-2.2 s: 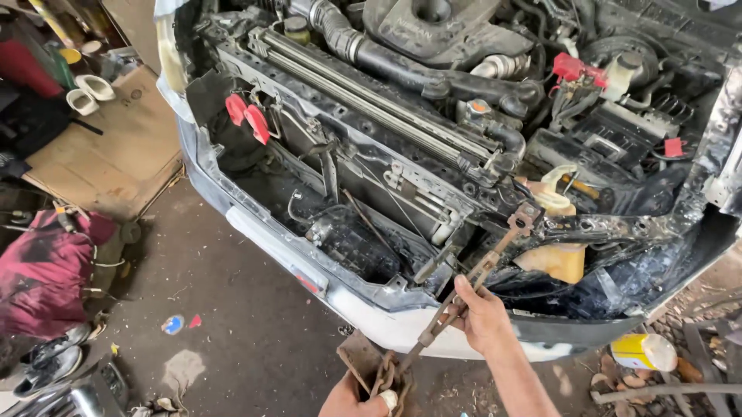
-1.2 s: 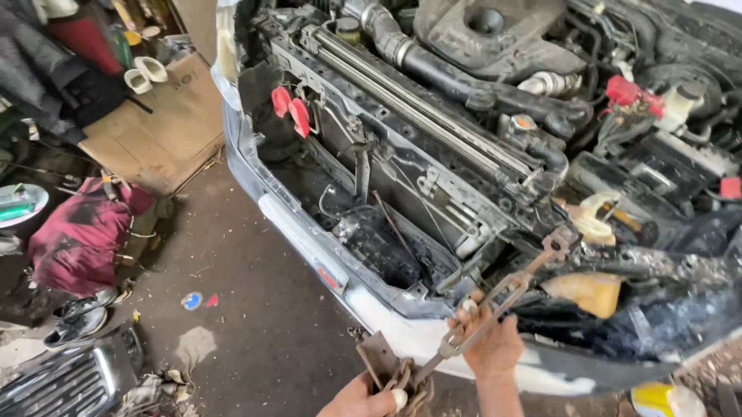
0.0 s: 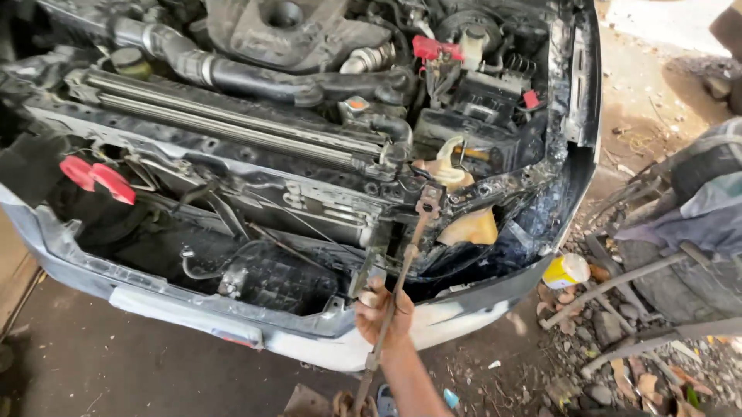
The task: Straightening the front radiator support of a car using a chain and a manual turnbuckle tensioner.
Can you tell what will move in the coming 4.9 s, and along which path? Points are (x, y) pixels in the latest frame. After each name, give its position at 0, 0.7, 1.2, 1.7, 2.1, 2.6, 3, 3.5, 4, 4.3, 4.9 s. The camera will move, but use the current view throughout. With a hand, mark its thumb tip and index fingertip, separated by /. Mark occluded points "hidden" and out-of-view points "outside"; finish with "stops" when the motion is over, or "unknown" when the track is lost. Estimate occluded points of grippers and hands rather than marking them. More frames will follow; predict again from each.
rusty turnbuckle: (394, 299) (390, 300) (388, 295) (399, 307) (387, 309) (388, 290) (389, 305) (398, 287) (394, 340) (402, 297) (379, 292)
rusty chain with metal bracket: (336, 405) (340, 402) (327, 401) (345, 396) (342, 403) (338, 414) outside (336, 416) outside outside (332, 405)
left hand: (399, 289)/(380, 283) (346, 326)/(355, 312) (382, 318)/(385, 310) (363, 318)/(370, 304) unknown
right hand: (396, 286)/(376, 292) (394, 286)/(369, 296) (410, 284)/(391, 297) (403, 282)/(387, 290) (380, 280)/(375, 293) (403, 283)/(381, 285) (394, 293)/(374, 294) (397, 266)/(392, 272) (396, 262)/(400, 275) (390, 259)/(390, 277) (401, 285)/(370, 274)

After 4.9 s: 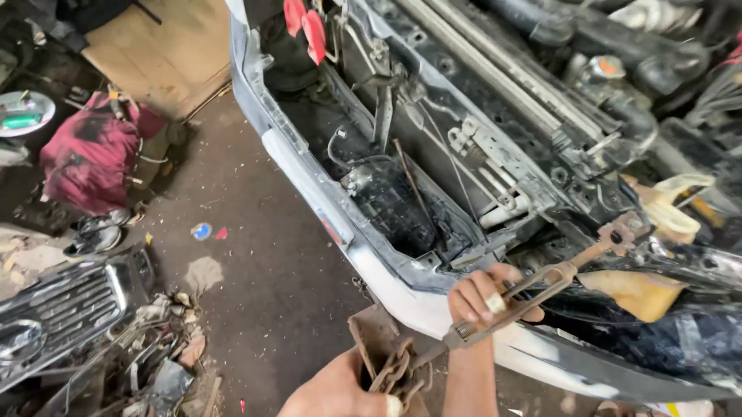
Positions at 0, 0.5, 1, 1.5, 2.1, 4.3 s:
rusty turnbuckle: (510, 303) (517, 310) (503, 304) (497, 318) (515, 327) hidden
rusty chain with metal bracket: (394, 371) (415, 373) (394, 377) (389, 384) (401, 395) (357, 372)
long metal rod: (415, 188) (415, 188) (415, 188) (415, 188) (415, 188) (432, 196)
left hand: (398, 400)/(407, 351) (409, 387)/(451, 373) (393, 405)/(398, 362) (393, 409)/(401, 363) outside/(399, 366) (364, 403)/(368, 364)
right hand: (540, 316)/(516, 280) (554, 320)/(552, 320) (524, 278)/(509, 289) (530, 275)/(517, 282) (549, 332)/(517, 310) (416, 168)/(426, 160)

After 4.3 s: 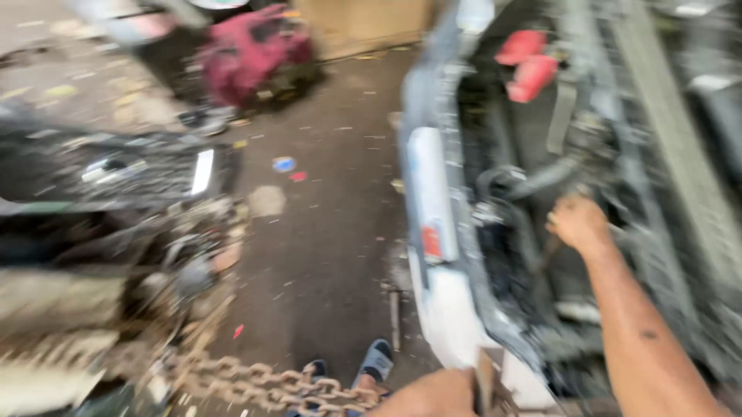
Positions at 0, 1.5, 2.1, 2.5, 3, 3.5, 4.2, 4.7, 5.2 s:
rusty turnbuckle: hidden (631, 389) (616, 409) (572, 372) (615, 382) (638, 380) (571, 344) (590, 358) (615, 377)
rusty chain with metal bracket: (487, 394) outside (526, 410) (539, 407) outside outside outside outside (513, 408)
long metal rod: (550, 249) outside (588, 324) (556, 287) (575, 297) (546, 282) (562, 372) outside outside
left hand: outside/(485, 387) outside/(526, 401) outside/(501, 358) outside/(522, 372) (591, 385)/(581, 320) (591, 273)/(554, 233) outside/(537, 364) (530, 389)/(520, 357) (497, 369)/(476, 339)
right hand: (550, 218)/(562, 215) outside (654, 206)/(645, 210) (557, 226)/(557, 230) (605, 266)/(596, 273) (620, 353)/(628, 326) outside unknown

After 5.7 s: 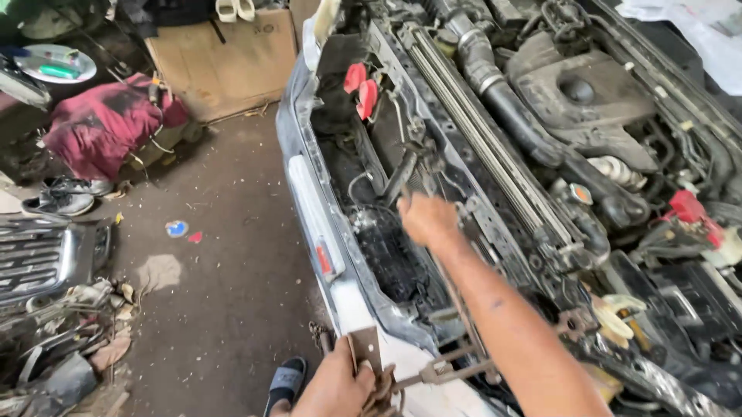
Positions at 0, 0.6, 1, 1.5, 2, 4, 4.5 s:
rusty turnbuckle: (466, 361) (468, 348) (468, 348) (466, 356) (464, 342) (451, 336) (488, 359)
rusty chain with metal bracket: (377, 382) (376, 393) (377, 392) (363, 374) (364, 380) (359, 390) (378, 398)
long metal rod: (450, 284) (421, 289) (421, 289) (425, 305) (388, 321) outside (467, 266)
left hand: (364, 365)/(351, 338) (367, 370)/(353, 346) (361, 367)/(357, 340) (344, 366)/(328, 337) (345, 361)/(337, 338) (344, 354)/(342, 345) (371, 363)/(359, 353)
right hand: (401, 199)/(416, 206) (390, 256)/(396, 235) (434, 382)/(431, 364) (405, 260)/(398, 257) (359, 297)/(346, 298) outside (419, 145)/(431, 128)

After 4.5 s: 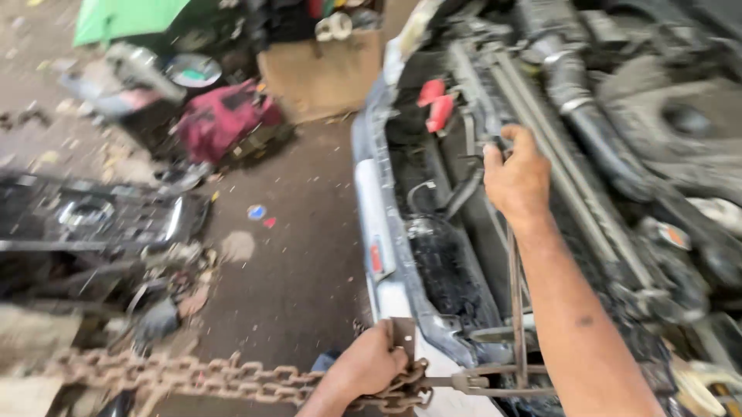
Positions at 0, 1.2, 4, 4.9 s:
rusty turnbuckle: (522, 380) (507, 368) (503, 356) (491, 372)
rusty chain with metal bracket: (400, 382) (397, 373) (379, 354) (392, 373)
long metal rod: (516, 278) (480, 298) outside (482, 286)
left hand: (400, 349)/(390, 338) (397, 338)/(400, 328) (377, 325)/(377, 329) (392, 341)/(387, 334)
right hand: (489, 148)/(504, 133) outside outside (452, 216)/(463, 200)

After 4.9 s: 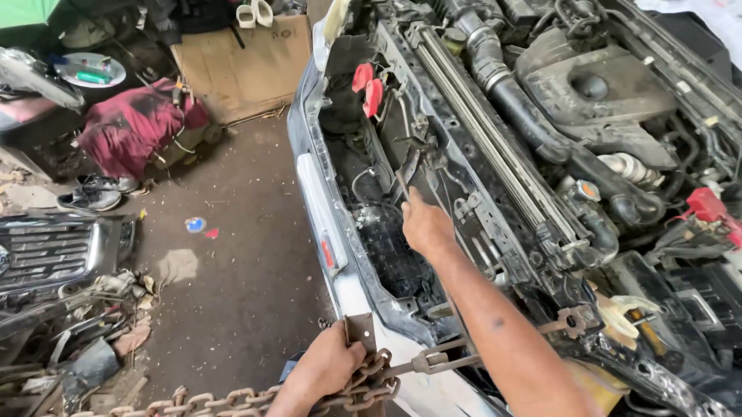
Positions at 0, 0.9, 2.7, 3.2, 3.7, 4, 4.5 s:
rusty turnbuckle: (461, 353) (477, 348) (442, 356) (434, 341) (427, 327) (488, 357) (461, 360)
rusty chain with metal bracket: (365, 376) (377, 375) (351, 380) (337, 367) (346, 370) (371, 376) (367, 387)
long metal rod: (444, 272) (434, 286) (451, 411) (460, 415) outside (582, 369) (441, 292)
left hand: (361, 344)/(356, 336) (368, 344)/(362, 328) (343, 347)/(336, 324) (332, 339)/(327, 346) (338, 336)/(338, 341) (357, 346)/(352, 329) (357, 351)/(344, 347)
right hand: (406, 206)/(415, 189) (432, 400)/(429, 395) outside unknown

